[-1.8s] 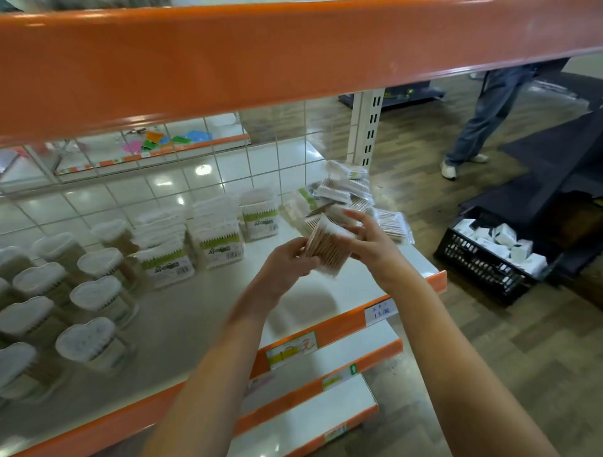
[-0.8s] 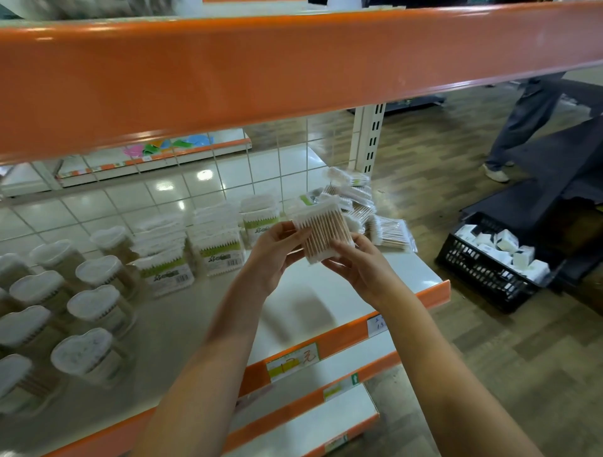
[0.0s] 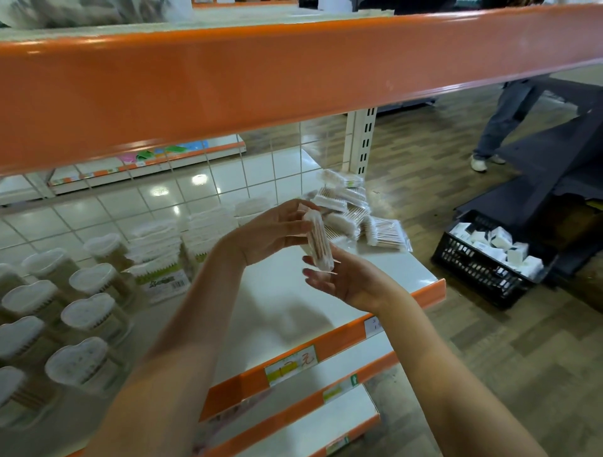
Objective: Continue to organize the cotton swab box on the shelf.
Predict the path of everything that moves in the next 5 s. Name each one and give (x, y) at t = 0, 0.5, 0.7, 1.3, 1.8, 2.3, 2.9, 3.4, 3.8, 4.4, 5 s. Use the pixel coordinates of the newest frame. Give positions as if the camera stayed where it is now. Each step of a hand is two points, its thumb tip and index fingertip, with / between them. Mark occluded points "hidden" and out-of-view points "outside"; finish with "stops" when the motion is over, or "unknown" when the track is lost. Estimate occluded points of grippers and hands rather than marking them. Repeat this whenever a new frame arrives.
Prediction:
cotton swab pack with green label: (318, 240) (308, 241) (293, 245) (261, 240) stops
cotton swab pack with green label: (388, 234) (388, 234) (388, 234) (388, 234) (388, 234) (384, 229) (390, 225) (392, 222) (375, 248) (384, 257) (361, 249)
left hand: (317, 224)/(322, 214) (306, 235)/(299, 221) (288, 238)/(285, 227) (254, 222)/(250, 220) (280, 218)/(277, 204) (360, 240)/(356, 231) (377, 244)/(367, 237) (375, 214)/(363, 205) (373, 233)/(375, 233) (359, 244)/(379, 209) (356, 242)/(358, 232)
right hand: (323, 242)/(308, 251) (319, 255)/(316, 252) (304, 257)/(300, 254) (272, 245)/(282, 244) (291, 235)/(291, 225) (375, 237)/(394, 220) (375, 235)/(393, 238) (395, 228)/(397, 221) (379, 244)/(377, 233) (390, 248)/(372, 247) (377, 258)/(369, 251)

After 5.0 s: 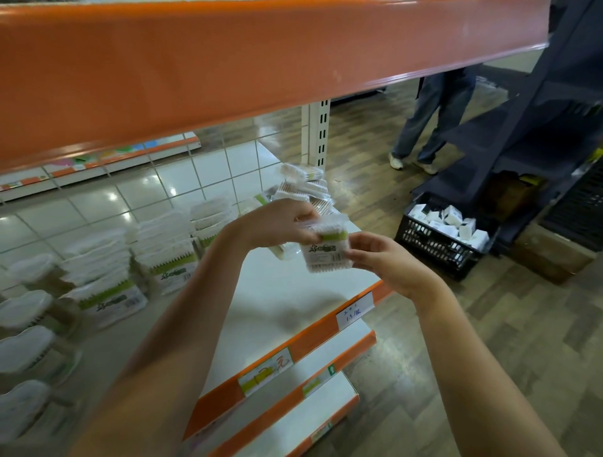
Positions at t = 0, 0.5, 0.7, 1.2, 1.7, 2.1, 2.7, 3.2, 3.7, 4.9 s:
cotton swab pack with green label: (326, 244) (265, 269) (224, 291) (163, 320) (133, 314) (111, 313) stops
left hand: (321, 238)/(322, 227) (261, 262)/(258, 254) (218, 285)/(217, 277) (148, 314)/(150, 304) (113, 303)/(112, 295) (87, 298)/(86, 292) (128, 274)/(118, 251) (270, 253)/(266, 232) (344, 235)/(333, 218) (307, 192)/(301, 188)
right hand: (343, 251)/(334, 245) (284, 277)/(278, 270) (241, 300)/(238, 292) (179, 324)/(181, 312) (148, 318)/(148, 305) (127, 316)/(133, 296) (162, 296)/(169, 281) (286, 266)/(291, 244) (363, 250)/(360, 231) (299, 178)/(300, 167)

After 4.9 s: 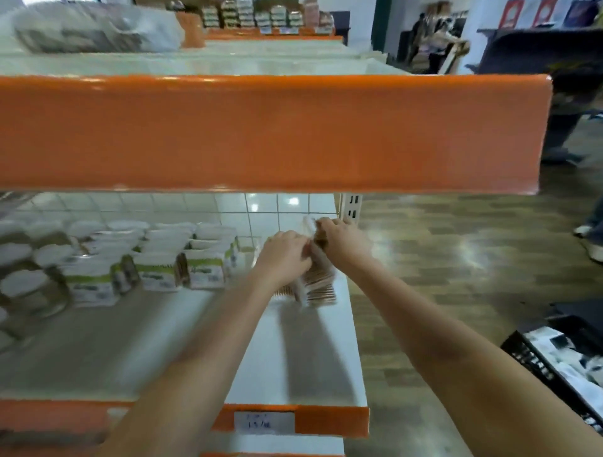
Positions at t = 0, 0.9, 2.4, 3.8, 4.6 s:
cotton swab pack with green label: (315, 236) (327, 250) (305, 291) (156, 319) (156, 291)
cotton swab pack with green label: hidden (335, 281) (357, 424) stops
left hand: (307, 255)/(308, 249) (326, 270)/(300, 249) (296, 276)/(290, 276) (144, 316)/(146, 301) (135, 288)/(142, 267)
right hand: (308, 237)/(322, 226) (349, 258)/(341, 249) (320, 305)/(311, 296) (190, 330)/(190, 314) (168, 300)/(177, 301)

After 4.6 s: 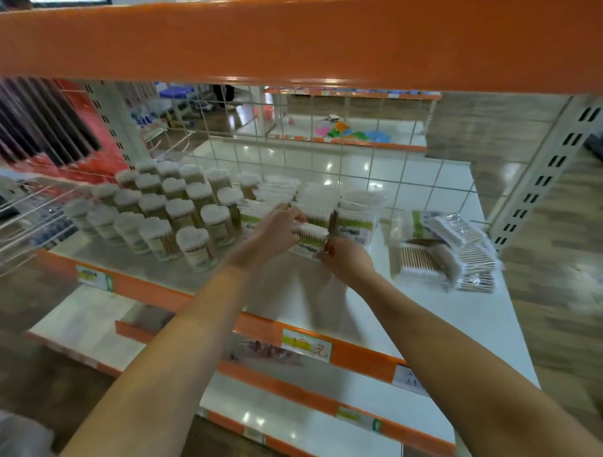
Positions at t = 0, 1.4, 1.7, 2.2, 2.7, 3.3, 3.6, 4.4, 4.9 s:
cotton swab pack with green label: (455, 230) (455, 230) (455, 230) (447, 229) (449, 231) (468, 255) (467, 268) (459, 271) (463, 257)
left hand: (297, 234)/(301, 217) (385, 222)/(388, 206) (422, 229)/(420, 212) (438, 248)/(433, 237) (438, 250)/(433, 241) (450, 226)/(450, 240) (456, 263)/(466, 266) (447, 270)/(451, 263) (446, 261)/(447, 260)
right hand: (322, 251)/(325, 254) (412, 224)/(414, 219) (441, 230)/(443, 219) (438, 242)/(456, 223) (443, 240)/(460, 223) (473, 284)/(471, 240) (473, 299)/(467, 252) (483, 265)/(471, 257) (481, 269)/(467, 260)

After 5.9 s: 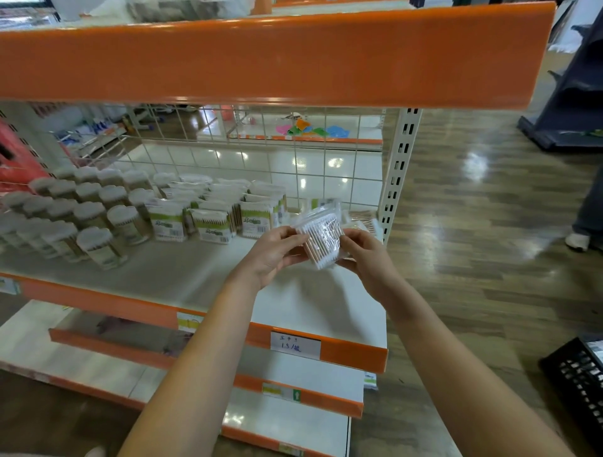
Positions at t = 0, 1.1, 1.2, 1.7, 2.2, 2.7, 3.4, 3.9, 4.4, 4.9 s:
cotton swab pack with green label: (321, 235) (312, 237) (307, 239) (281, 257) (253, 242) (252, 231) stops
cotton swab pack with green label: hidden (350, 235) (350, 235) (350, 235) (350, 235) (350, 235) (350, 235) (350, 235) (334, 236) (334, 239)
left hand: (307, 236)/(311, 232) (298, 224)/(309, 220) (297, 224)/(306, 218) (270, 249)/(272, 236) (245, 239)/(247, 223) (248, 219)/(250, 205) (245, 214)/(247, 202) (271, 208)/(273, 192) (315, 242)/(315, 229) (315, 251)/(315, 241)
right hand: (340, 236)/(334, 237) (318, 244)/(300, 248) (316, 250)/(303, 247) (299, 273)/(294, 264) (268, 252)/(272, 246) (266, 240)/(271, 233) (266, 231)/(271, 226) (297, 219)/(305, 210) (331, 242)/(344, 228) (359, 243)/(347, 228)

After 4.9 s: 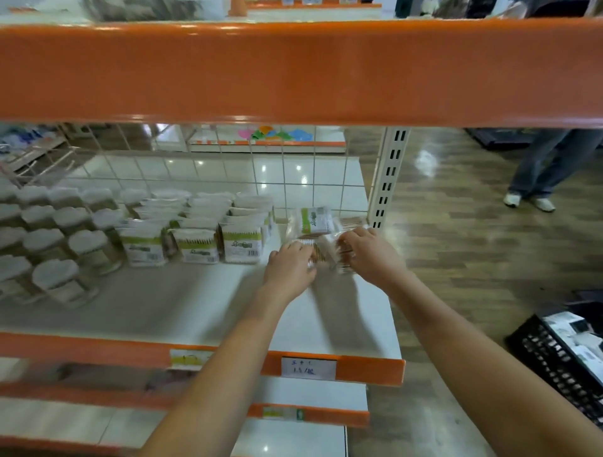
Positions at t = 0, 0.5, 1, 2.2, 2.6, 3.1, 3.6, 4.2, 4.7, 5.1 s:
cotton swab pack with green label: (331, 250) (344, 244) (365, 240) (290, 282) (224, 299) (157, 286) (121, 262) (116, 254) (121, 254) (121, 254)
left hand: (313, 263)/(311, 253) (324, 255)/(318, 241) (344, 232)/(338, 225) (279, 275)/(272, 263) (217, 287)/(211, 270) (156, 273)/(148, 259) (117, 251)/(126, 242) (109, 242)/(121, 226) (141, 241)/(142, 222) (220, 229)/(215, 213)
right hand: (357, 252)/(342, 237) (361, 239)/(354, 225) (377, 245)/(370, 240) (299, 292)/(295, 284) (243, 305)/(251, 297) (186, 291)/(192, 285) (153, 270)/(162, 262) (150, 260)/(157, 251) (185, 249)/(185, 244) (240, 240)/(239, 226)

